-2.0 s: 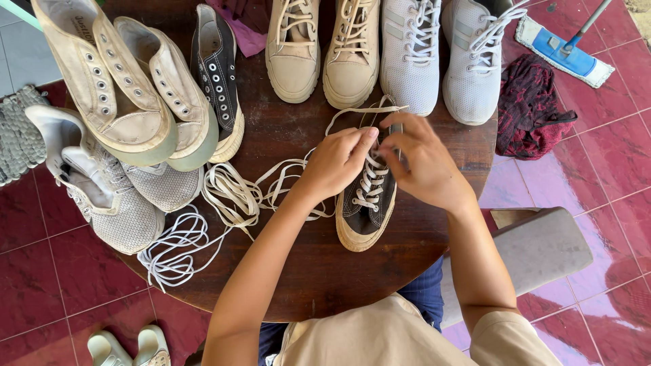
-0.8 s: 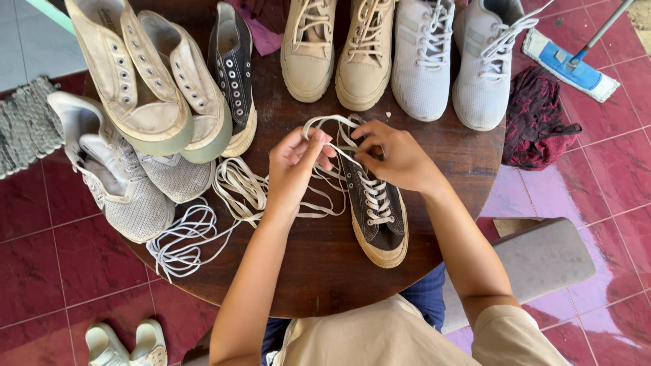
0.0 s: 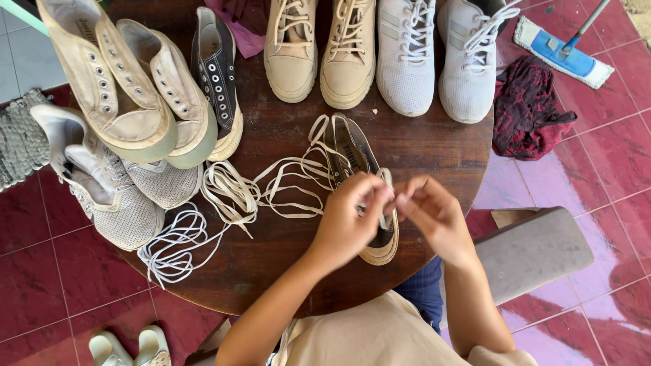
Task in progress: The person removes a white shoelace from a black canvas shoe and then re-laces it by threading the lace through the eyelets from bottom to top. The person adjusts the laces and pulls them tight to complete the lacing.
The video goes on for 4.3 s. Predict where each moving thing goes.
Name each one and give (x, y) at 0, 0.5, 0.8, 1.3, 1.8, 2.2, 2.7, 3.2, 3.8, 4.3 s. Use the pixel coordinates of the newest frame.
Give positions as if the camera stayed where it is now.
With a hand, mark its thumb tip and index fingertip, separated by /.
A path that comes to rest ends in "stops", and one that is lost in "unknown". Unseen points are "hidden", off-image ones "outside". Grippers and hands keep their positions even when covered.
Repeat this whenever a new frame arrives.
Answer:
black canvas shoe: (358, 168) (358, 168) (378, 192) (375, 190) (365, 191) stops
white flat shoelace: (384, 188) (379, 211) (377, 199) (374, 194) (362, 171) (369, 182) (363, 178) (366, 187) (378, 187) (366, 205)
left hand: (389, 192)/(389, 197) (378, 212)/(377, 208) (365, 175)/(362, 174) (369, 173)/(368, 168) (258, 102)/(262, 93) (353, 161)/(347, 157) (334, 132)/(330, 133) (356, 152)/(335, 176) (385, 195)/(387, 173) (369, 194)/(372, 186)
right hand: (399, 200)/(397, 188) (410, 172)/(406, 162) (391, 169)/(392, 157) (386, 168)/(395, 159) (405, 174)/(403, 153) (402, 167)/(404, 150) (393, 169)/(394, 151) (392, 170)/(388, 163) (404, 200)/(399, 184) (380, 196)/(375, 173)

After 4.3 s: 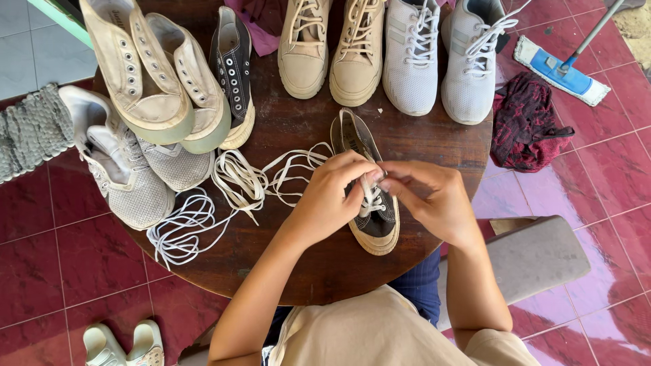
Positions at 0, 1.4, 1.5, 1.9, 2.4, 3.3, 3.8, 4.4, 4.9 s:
black canvas shoe: (366, 187) (366, 187) (366, 187) (366, 187) (366, 187) (366, 187) (366, 187) (364, 190) (274, 59)
black canvas shoe: (234, 78) (234, 78) (234, 78) (234, 78) (234, 78) (234, 78) (234, 78) (234, 78) (240, 55)
white flat shoelace: (370, 191) (370, 181) (370, 181) (370, 183) (374, 185) (370, 189) (373, 178) (369, 187) (288, 74)
left hand: (374, 181)/(377, 174) (320, 198)/(323, 198) (331, 199)/(335, 201) (324, 193)/(332, 196) (370, 169)/(376, 158) (363, 185)/(358, 160) (335, 175)/(329, 165) (252, 144)/(246, 129) (252, 71)/(241, 58)
right hand: (384, 183)/(380, 160) (416, 179)/(421, 173) (406, 183)/(406, 169) (404, 174)/(401, 185) (394, 172)/(390, 170) (377, 185)/(373, 178) (405, 164)/(410, 154) (373, 154)/(388, 156) (301, 34)/(316, 45)

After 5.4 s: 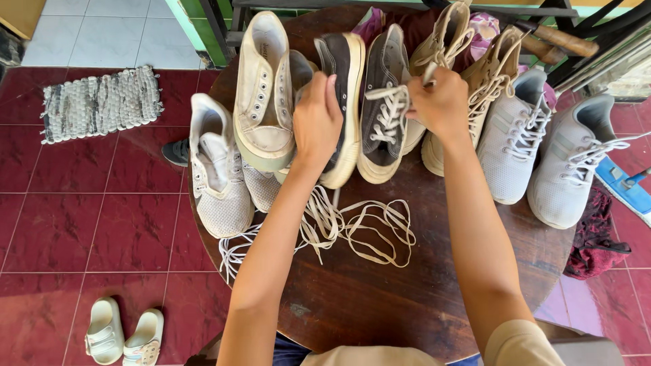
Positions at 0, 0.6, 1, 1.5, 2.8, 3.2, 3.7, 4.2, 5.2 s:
black canvas shoe: (384, 106) (374, 123) stops
black canvas shoe: (342, 107) (403, 182) (454, 232) (448, 245) (436, 236) stops
white flat shoelace: (389, 107) (365, 105) stops
white flat shoelace: (378, 231) (378, 231) (378, 231) (389, 231) (363, 221) (390, 259) (373, 247) (368, 242) (394, 288)
left hand: (333, 79)/(329, 86) (441, 165)/(428, 174) (493, 224)/(479, 223) (392, 207)/(379, 194) (333, 218)/(330, 216) (352, 260)/(360, 250) (356, 244)/(351, 245) (355, 266)/(349, 254) (242, 246)/(264, 218)
right hand: (413, 76)/(415, 87) (464, 167)/(458, 158) (456, 258)/(474, 237) (470, 251)/(477, 237) (497, 201)/(500, 193) (620, 293)/(618, 286) (581, 267)/(590, 265) (527, 255)/(533, 253) (504, 313)/(496, 306)

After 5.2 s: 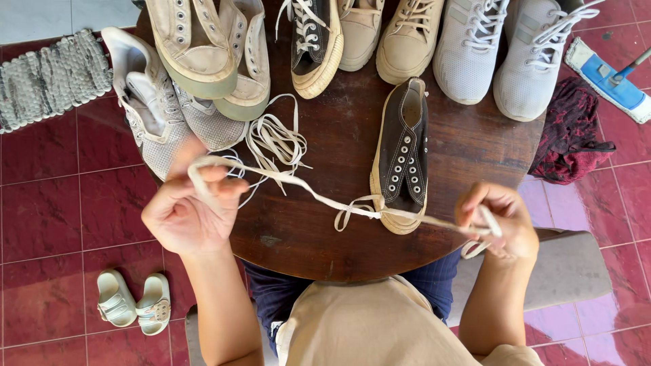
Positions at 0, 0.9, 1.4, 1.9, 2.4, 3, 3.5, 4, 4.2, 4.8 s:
white flat shoelace: (351, 208) (399, 201) (409, 200) (409, 201) (409, 199) (410, 199) (411, 200) (329, 197) (331, 195) (336, 200)
left hand: (184, 185)/(198, 151) (378, 188)/(377, 187) (392, 207)/(383, 208) (395, 207)/(385, 207) (395, 205)/(384, 205) (397, 203)/(385, 200) (393, 201)/(390, 196) (401, 200)/(390, 202) (399, 198)/(390, 202) (400, 204)/(395, 178)
right hand: (470, 220)/(462, 214) (451, 196)/(449, 186) (440, 190)/(437, 183) (429, 200)/(432, 190) (427, 198)/(431, 189) (428, 199)/(430, 189) (425, 188)/(430, 180) (414, 188)/(429, 192) (413, 190)/(429, 190) (422, 200)/(423, 190)

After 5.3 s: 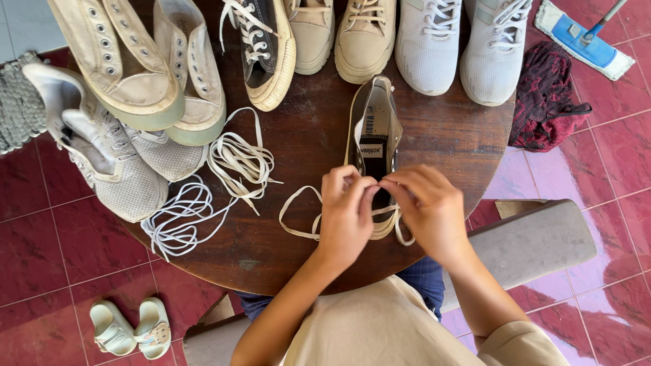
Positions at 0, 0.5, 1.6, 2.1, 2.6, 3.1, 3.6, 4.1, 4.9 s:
white flat shoelace: (378, 211) (364, 211) (359, 215) (378, 201) (397, 135) (408, 111) (407, 123) (401, 112) (411, 104)
left hand: (372, 190)/(371, 182) (370, 191)/(367, 177) (363, 239)/(346, 223) (369, 243)/(388, 227) (366, 239)/(378, 221) (371, 235)/(363, 215) (391, 218)/(339, 162) (385, 217)/(350, 169) (362, 195)/(364, 189)
right hand: (389, 186)/(391, 181) (384, 195)/(378, 181) (401, 187)/(404, 180) (362, 143)/(359, 145) outside (443, 62)/(455, 54) (421, 117)/(401, 108) (404, 102)/(394, 79) (380, 198)/(378, 192)

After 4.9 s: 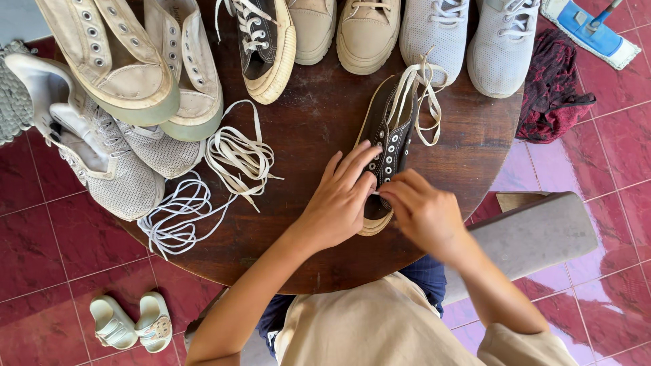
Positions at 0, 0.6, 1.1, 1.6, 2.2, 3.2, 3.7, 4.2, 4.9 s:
white flat shoelace: (417, 97) (420, 96) (417, 94) (417, 95) (416, 95) (408, 87) (403, 93) (401, 82) (409, 84)
left hand: (366, 191)/(368, 186) (375, 197)/(376, 187) (378, 201)/(374, 200) (377, 199)/(380, 190) (384, 205)/(379, 201) (390, 206)/(358, 161) (390, 207)/(357, 161) (383, 146)/(384, 122) (379, 202)/(385, 184)
right hand: (384, 195)/(383, 189) (397, 188)/(403, 181) (387, 192)/(393, 190) (399, 196)/(391, 189) (391, 199)/(391, 188) (391, 97)/(398, 104) (410, 63)/(414, 69) (402, 111)/(401, 107) (404, 154)/(388, 135)

